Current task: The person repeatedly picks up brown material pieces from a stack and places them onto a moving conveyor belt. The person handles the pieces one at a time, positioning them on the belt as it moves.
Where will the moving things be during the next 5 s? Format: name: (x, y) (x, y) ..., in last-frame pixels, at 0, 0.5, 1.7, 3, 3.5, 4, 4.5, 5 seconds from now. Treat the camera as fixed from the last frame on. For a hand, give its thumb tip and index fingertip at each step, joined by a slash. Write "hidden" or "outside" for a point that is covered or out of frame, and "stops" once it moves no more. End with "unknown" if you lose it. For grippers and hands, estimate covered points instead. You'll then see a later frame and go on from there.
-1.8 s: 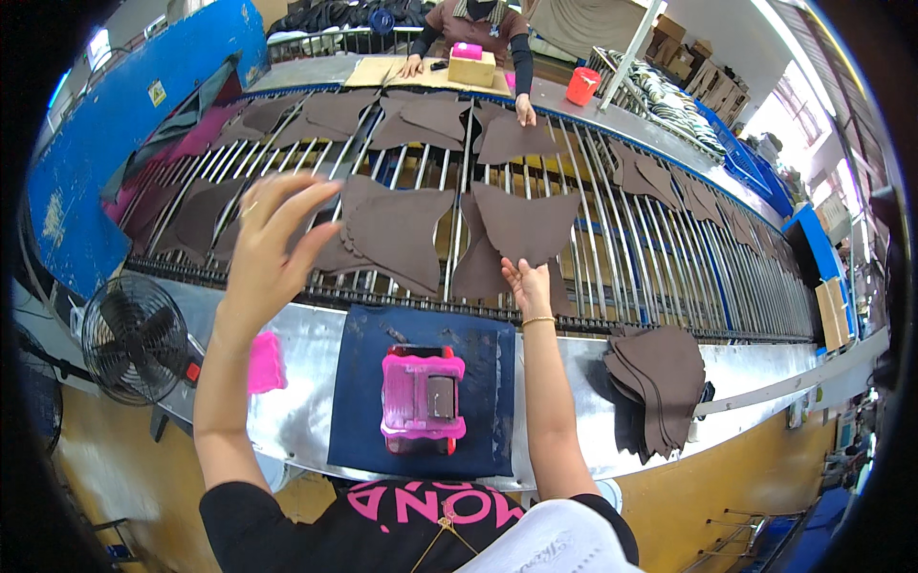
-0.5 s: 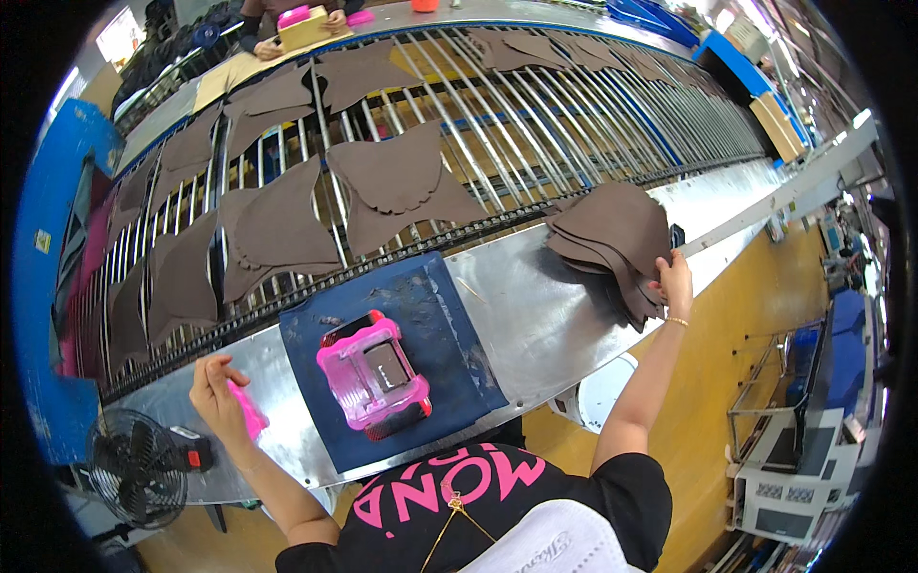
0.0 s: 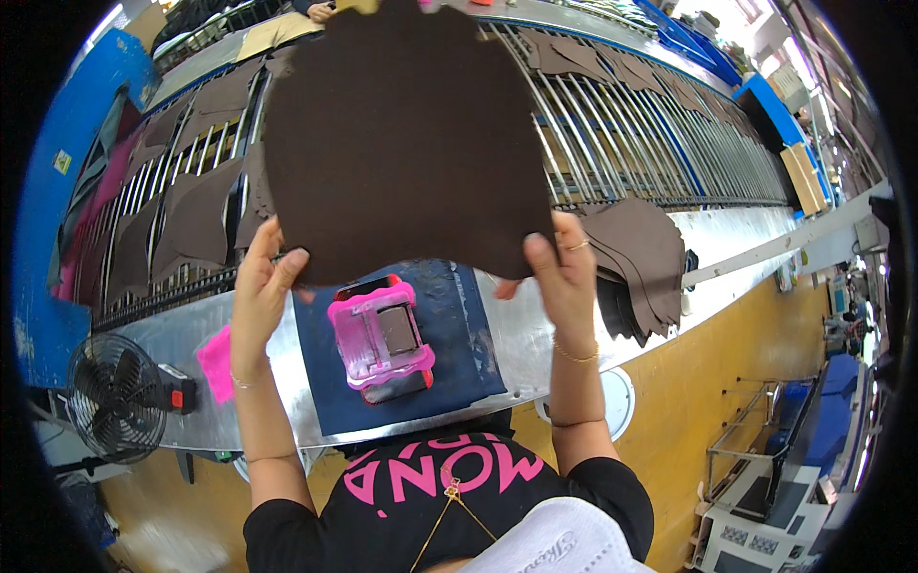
brown scalloped material piece: (404, 150) (277, 227) (606, 230) (400, 166) stops
brown scalloped material piece: (638, 246) (638, 246) hidden (606, 140) (304, 227) (462, 275) (598, 255) (529, 131)
left hand: (298, 243)/(301, 215) (170, 328)/(171, 317) (563, 214)/(555, 151) (379, 203)/(370, 159) (183, 327)/(178, 310) (323, 328)/(323, 321) (443, 294)/(440, 264) (290, 295)/(280, 253)
right hand: (530, 241)/(523, 215) (376, 318)/(377, 301) (683, 281)/(679, 278) (656, 242)/(666, 227) (393, 312)/(392, 305) (514, 317)/(512, 312) (635, 315)/(641, 298) (523, 173)/(527, 162)

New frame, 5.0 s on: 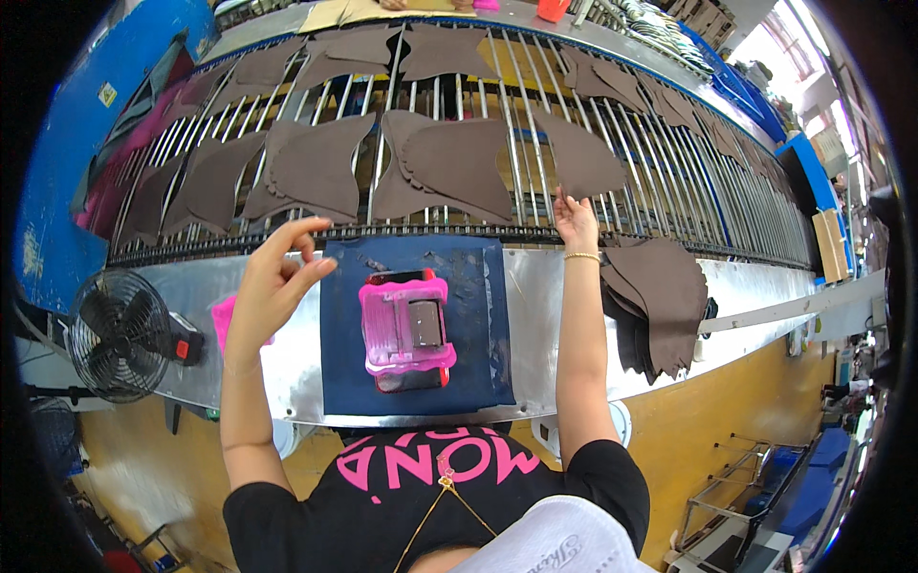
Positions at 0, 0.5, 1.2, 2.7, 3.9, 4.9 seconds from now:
brown scalloped material piece: (581, 155) (559, 165) stops
brown scalloped material piece: (663, 286) (663, 286) (668, 284) (418, 284) (567, 174) (532, 181)
left hand: (328, 267)/(326, 224) (299, 263)/(296, 224) (307, 262)/(311, 229) (299, 311)/(302, 306) (262, 256)/(239, 217) (327, 247)/(314, 200)
right hand: (568, 195)/(574, 185) (670, 289)/(674, 295) (653, 325)/(676, 341) (506, 318)/(494, 306) (611, 201)/(614, 193) (680, 329)/(691, 326)

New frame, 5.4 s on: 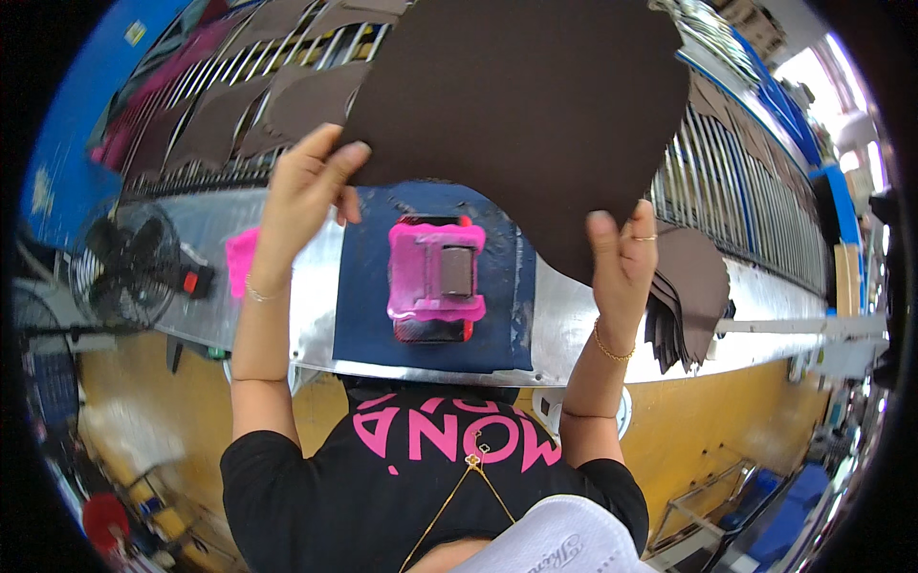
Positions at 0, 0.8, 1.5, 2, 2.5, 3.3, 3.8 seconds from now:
brown scalloped material piece: (524, 122) (525, 238) (704, 244) (644, 146) (594, 115) (557, 113) (557, 113)
left hand: (362, 154)/(364, 153) (375, 237)/(370, 230) (629, 139)/(623, 134) (615, 58)/(644, 18) (244, 182)/(220, 143) (294, 178)/(279, 139) (295, 199)/(276, 159)
right hand: (585, 219)/(597, 206) (557, 294)/(559, 284) (740, 307)/(740, 311) (697, 230)/(705, 227) (592, 152)/(606, 147) (691, 317)/(706, 332) (689, 312)/(705, 327)

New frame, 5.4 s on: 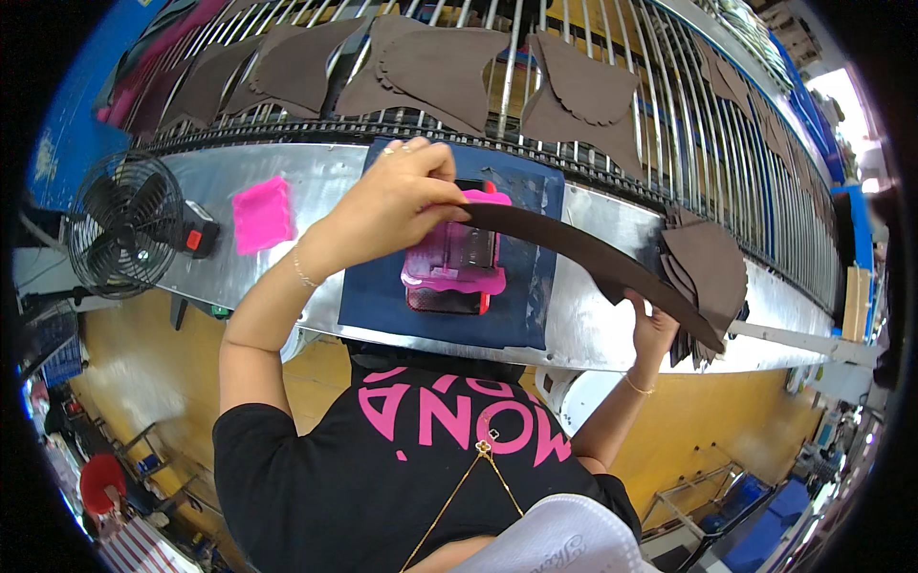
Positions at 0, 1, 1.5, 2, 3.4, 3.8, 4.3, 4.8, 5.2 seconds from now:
brown scalloped material piece: (595, 261) (605, 80) (588, 88) hidden (570, 86) stops
brown scalloped material piece: (710, 269) (700, 266) (702, 265) (686, 124) (715, 251) (716, 142) (664, 124) (655, 126) (655, 126)
left hand: (453, 217)/(456, 205) (569, 85)/(567, 66) (559, 83)/(532, 69) (507, 97)/(514, 58) (570, 218)/(565, 194) (477, 146)/(484, 97) (385, 150)/(383, 96) (381, 145)/(384, 90) (398, 149)/(405, 92)
right hand: (629, 291)/(629, 279) (700, 311)/(718, 322) (706, 313)/(722, 320) (706, 239)/(709, 231) (701, 335)/(705, 333) (693, 175)/(700, 168) (653, 151)/(656, 149) (719, 296)/(732, 308) (708, 312)/(719, 331)

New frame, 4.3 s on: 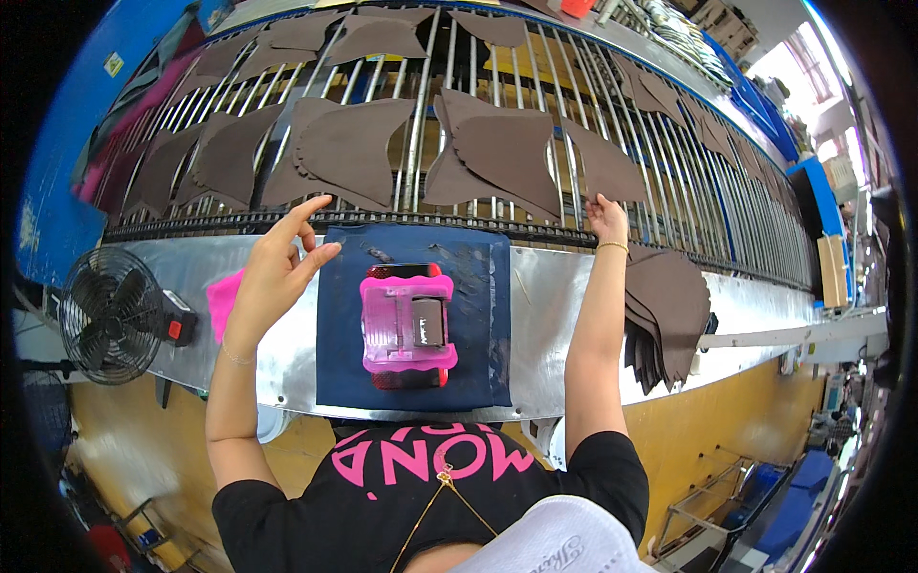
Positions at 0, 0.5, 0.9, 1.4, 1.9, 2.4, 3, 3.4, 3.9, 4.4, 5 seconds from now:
brown scalloped material piece: (605, 165) (551, 186) stops
brown scalloped material piece: (671, 301) (664, 293) (664, 291) (661, 189) (368, 208) (504, 299) (695, 310) (662, 176) (601, 148) (577, 149) (577, 149)
left hand: (333, 253)/(326, 200) (331, 246)/(327, 194) (346, 249)/(345, 195) (404, 210)/(394, 154) (201, 278)/(202, 263) (361, 290)/(358, 284) (589, 208)/(592, 202) (593, 121)/(628, 49) (206, 250)/(203, 210) (237, 239)/(231, 198) (295, 245)/(284, 190)
right hand: (598, 194)/(601, 191) (683, 320)/(699, 327) (675, 337)/(690, 352) (698, 299)/(693, 285) (430, 311)/(428, 299) (552, 341)/(549, 333) (739, 375)/(720, 375) (684, 258)/(685, 265) (592, 163)/(602, 165) (671, 245)/(667, 249) (676, 340)/(693, 337)

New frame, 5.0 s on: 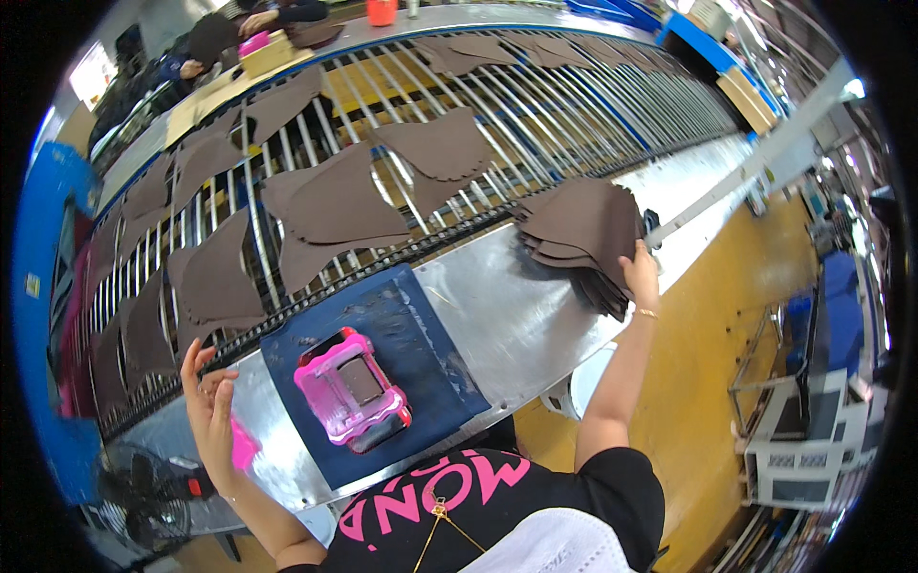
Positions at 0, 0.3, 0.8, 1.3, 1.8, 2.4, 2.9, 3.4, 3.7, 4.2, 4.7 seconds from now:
brown scalloped material piece: (588, 222) (514, 151) (248, 298) (376, 345) (518, 186) (450, 168) (442, 174) stops
brown scalloped material piece: hidden hidden (596, 222) (596, 222) (596, 222) (596, 222) (590, 223) (591, 224) (580, 188) (260, 282) (327, 338)
left hand: (227, 379)/(198, 340) (266, 360)/(230, 308) (175, 427)/(175, 418) (281, 403)/(279, 400) (373, 337)/(354, 310) (238, 386)/(225, 368) (228, 370)/(237, 373) (233, 385)/(238, 393) (258, 372)/(252, 354) (186, 392)/(185, 375) (251, 416)/(250, 413)
right hand: (621, 254)/(635, 241) (586, 219)/(585, 207) (353, 364)/(350, 353) (452, 330)/(440, 329) (610, 205)/(611, 208) (505, 161)/(506, 155) (619, 247)/(638, 242) (632, 257)/(652, 245) (650, 225)/(650, 212) (372, 340)/(365, 320) (426, 341)/(421, 337)

